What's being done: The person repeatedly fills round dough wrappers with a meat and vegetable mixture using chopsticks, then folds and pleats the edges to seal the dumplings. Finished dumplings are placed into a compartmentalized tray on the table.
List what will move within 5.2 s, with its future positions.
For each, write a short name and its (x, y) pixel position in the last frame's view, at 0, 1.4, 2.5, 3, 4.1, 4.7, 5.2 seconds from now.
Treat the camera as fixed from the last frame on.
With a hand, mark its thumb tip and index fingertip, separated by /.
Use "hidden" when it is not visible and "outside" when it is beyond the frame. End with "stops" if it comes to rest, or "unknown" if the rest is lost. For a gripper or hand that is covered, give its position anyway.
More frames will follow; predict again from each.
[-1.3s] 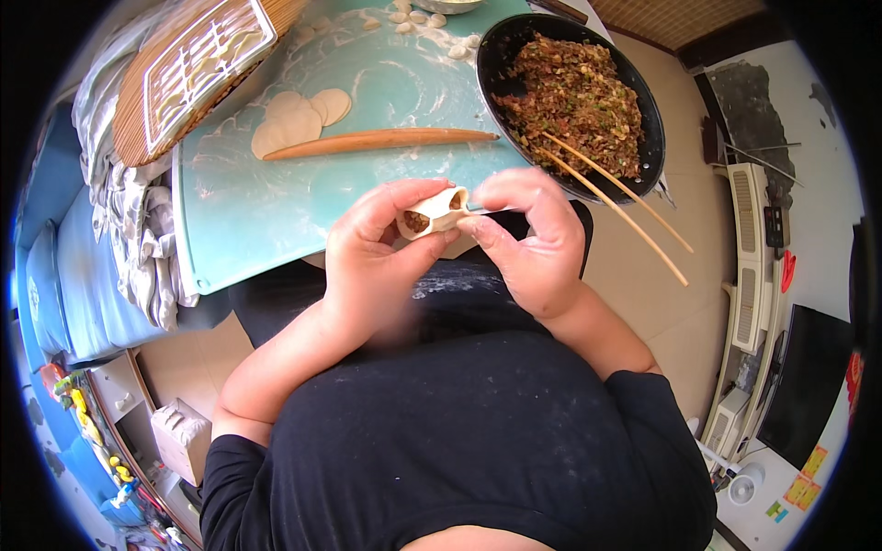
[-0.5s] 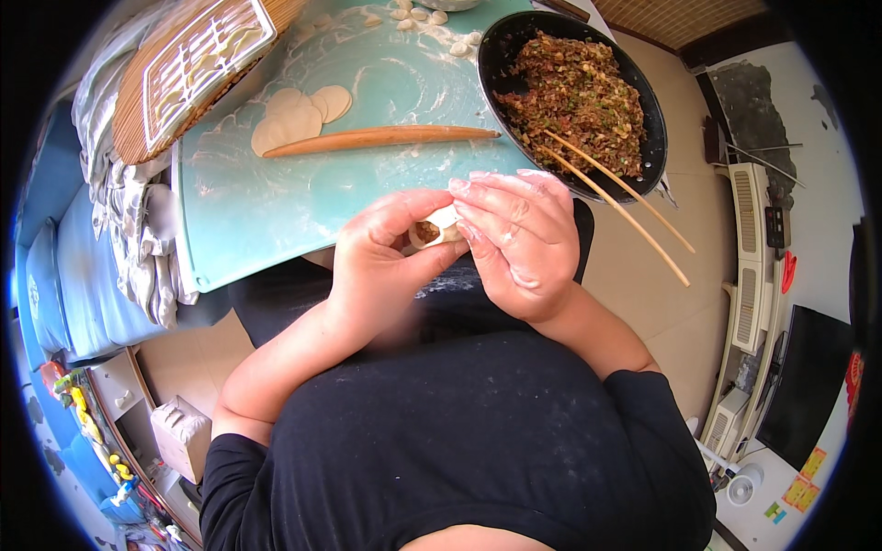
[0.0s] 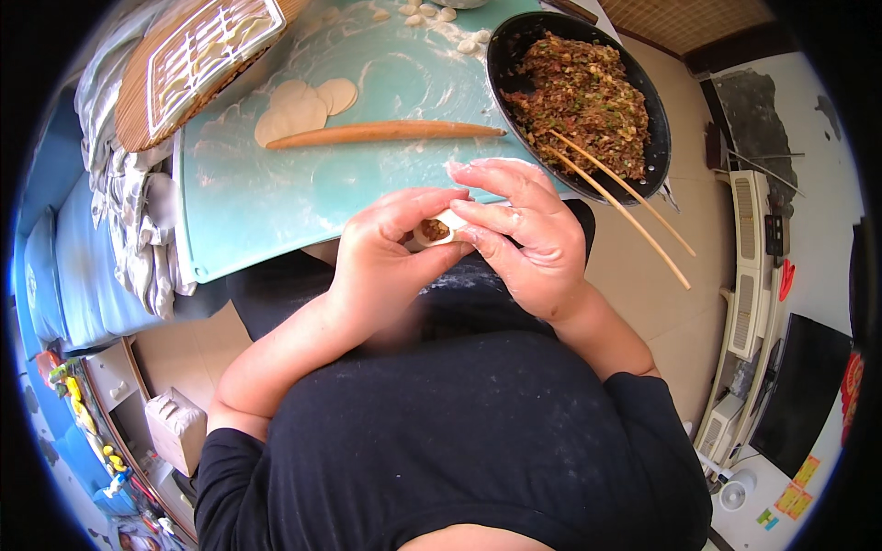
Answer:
filled dumpling: (440, 229) (465, 191) (465, 203) (468, 200) (466, 213) (469, 218) (471, 220)
left hand: (463, 243)/(459, 200) (442, 216)/(438, 189) (439, 208)/(436, 193) (441, 213)/(440, 197) (441, 225)/(441, 207) (445, 226)/(451, 210) (450, 231)/(458, 212)
right hand: (467, 231)/(458, 204) (469, 218)/(476, 173) (470, 221)/(469, 186) (470, 217)/(469, 181) (466, 231)/(461, 191) stops

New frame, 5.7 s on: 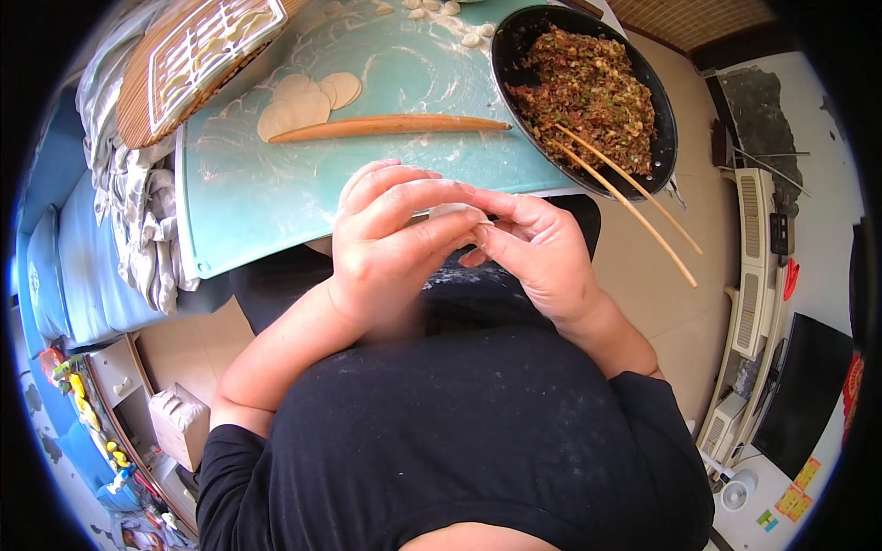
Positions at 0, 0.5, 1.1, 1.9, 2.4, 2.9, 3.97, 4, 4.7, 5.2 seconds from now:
filled dumpling: (469, 218) (468, 208) (470, 205) (443, 196) (450, 218) (449, 231) (175, 67) (175, 67) hidden hidden
left hand: (458, 229)/(461, 219) (452, 226)/(439, 182) (449, 225)/(425, 192) (447, 220)/(444, 164) (442, 242)/(454, 180) (458, 256)/(466, 204) (181, 64)/(174, 57) (179, 62)/(171, 56) (309, 103)/(307, 95) (304, 107)/(307, 98)
right hand: (475, 229)/(456, 193) (485, 224)/(470, 179) (490, 214)/(470, 178) (495, 211)/(502, 212) (482, 242)/(503, 225) (467, 235)/(485, 221) (490, 228)/(495, 223) (490, 227)/(495, 222) (609, 234)/(614, 228) (663, 208)/(655, 214)

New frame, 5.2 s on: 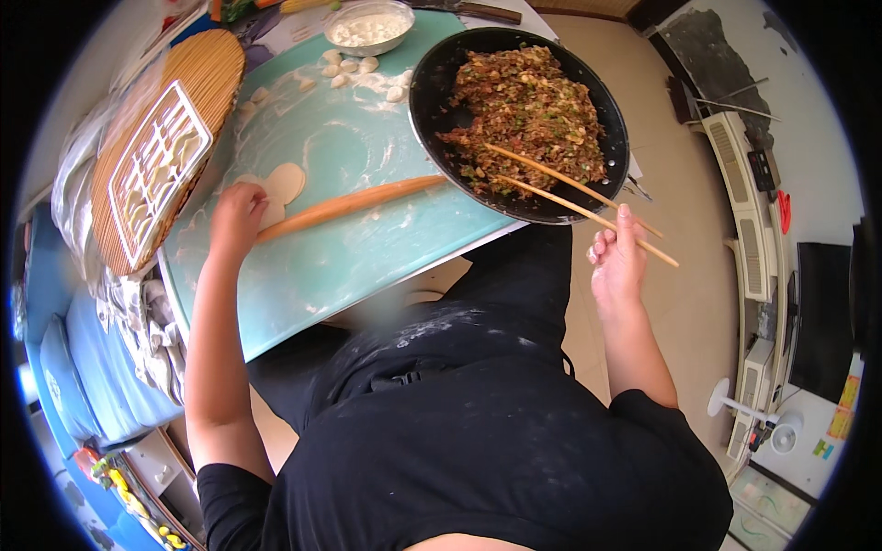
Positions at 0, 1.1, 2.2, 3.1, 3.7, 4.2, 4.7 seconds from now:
round dough wrapper: (259, 202) (312, 264) (374, 255) (397, 174) (389, 204) (389, 219) (392, 228)
pair of wooden chopsticks: (582, 204) (566, 177) (563, 129) (563, 155) (535, 227) (515, 202) (518, 206)
left hand: (261, 205)/(260, 195) (275, 264)/(307, 239) (362, 247)/(381, 229) (367, 159)/(399, 146) (349, 194)/(386, 175) (341, 208)/(385, 186) (343, 209)/(393, 194)
right hand: (624, 210)/(619, 217) (623, 177)/(608, 185) (556, 100)/(541, 114) (597, 126)/(565, 138) (623, 221)/(583, 212) (620, 177)/(581, 184) (623, 165)/(586, 173)

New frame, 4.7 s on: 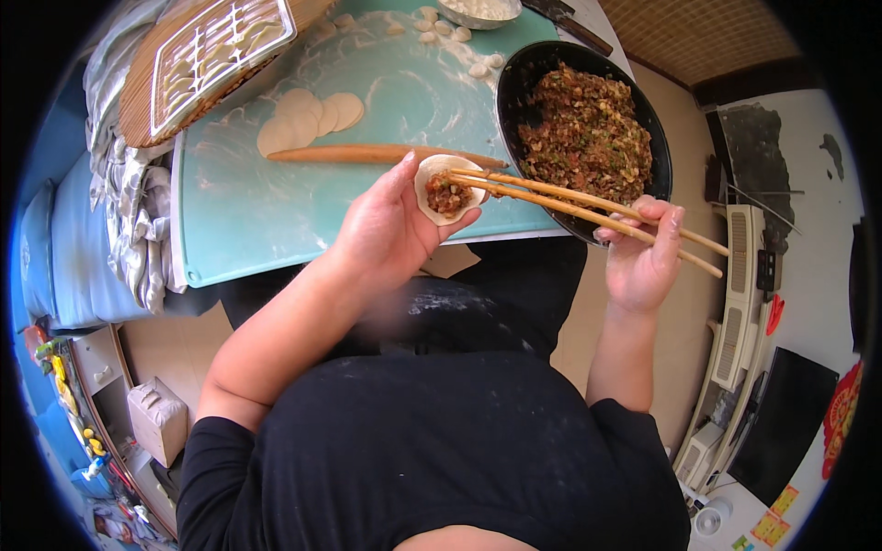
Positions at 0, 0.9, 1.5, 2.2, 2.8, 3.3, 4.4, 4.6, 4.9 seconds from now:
round dough wrapper: (449, 189) (444, 225) (437, 229) (427, 223) (422, 224) (421, 226) (440, 252) stops
pair of wooden chopsticks: (588, 211) (580, 216) (564, 210) (566, 210) (614, 194) (638, 242) (634, 254) stops
left hand: (411, 151)/(463, 156) (409, 179)/(463, 195) (401, 184)/(458, 200) (388, 182)/(444, 190) (385, 183)/(439, 196) (393, 191)/(439, 204) (429, 219)/(458, 222) (441, 234)/(463, 225) (444, 259)/(460, 223)
right hand: (675, 213)/(643, 208) (662, 183)/(634, 195) (648, 180)/(616, 192) (652, 187)/(620, 196) (695, 190)/(670, 196) (653, 228)/(638, 250) (457, 288)/(446, 278) (452, 280)/(449, 275) (462, 270)/(471, 260)

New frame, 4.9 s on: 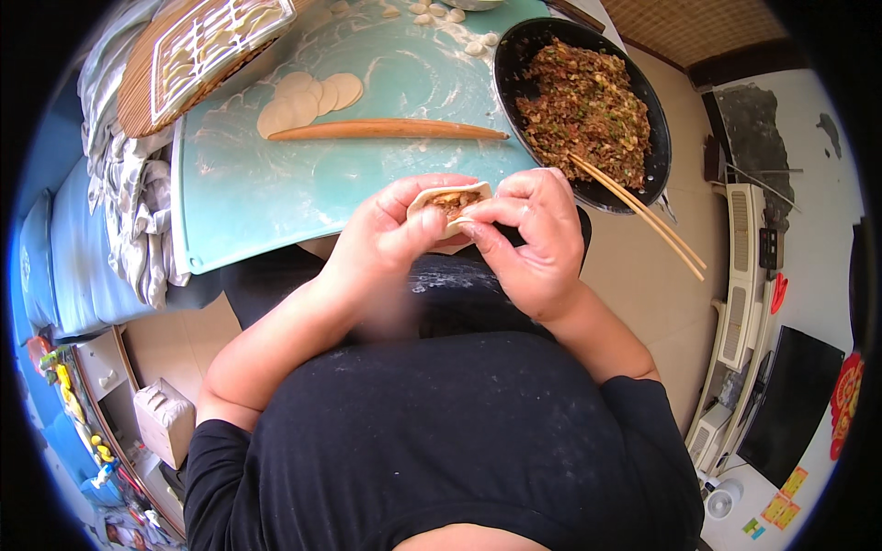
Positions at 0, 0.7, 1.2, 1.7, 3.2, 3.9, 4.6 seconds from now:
round dough wrapper: (448, 208) (447, 235) (444, 233) (441, 230) (437, 209) stops
left hand: (452, 213)/(466, 182) (467, 256)/(468, 171) (463, 259)/(474, 194) (457, 256)/(458, 208) (443, 241)/(441, 183) (443, 227)/(437, 172) (444, 231)/(440, 179)
right hand: (470, 227)/(479, 214) (473, 242)/(473, 213) (477, 238)/(475, 225) (476, 229)/(472, 216) (476, 219)/(488, 201) (462, 220)/(474, 211) (456, 220)/(460, 183)

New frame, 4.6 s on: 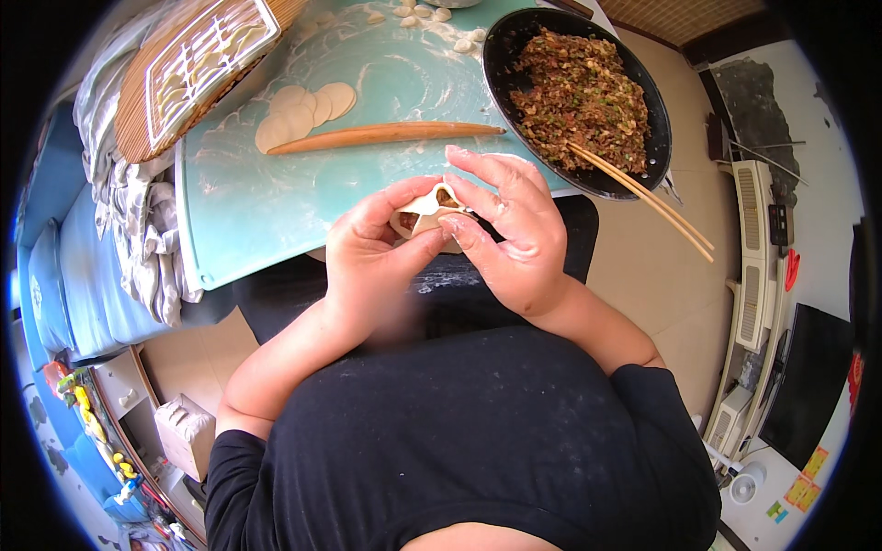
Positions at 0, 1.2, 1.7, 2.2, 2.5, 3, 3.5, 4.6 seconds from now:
round dough wrapper: (427, 211) (426, 231) (442, 220) (456, 195) (459, 193) (460, 201) (458, 209) (467, 200)
left hand: (443, 232)/(435, 180) (454, 242)/(436, 180) (457, 241)/(444, 178) (414, 193)/(421, 185) (439, 218)/(431, 195) (428, 215)/(431, 202) (419, 205)/(425, 186) (438, 200)/(436, 170)
right hand: (453, 219)/(453, 182) (457, 231)/(441, 208) (467, 216)/(458, 199) (465, 219)/(470, 176) (460, 213)/(474, 179) (457, 224)/(471, 189) (464, 226)/(463, 188) (462, 223)/(473, 183)

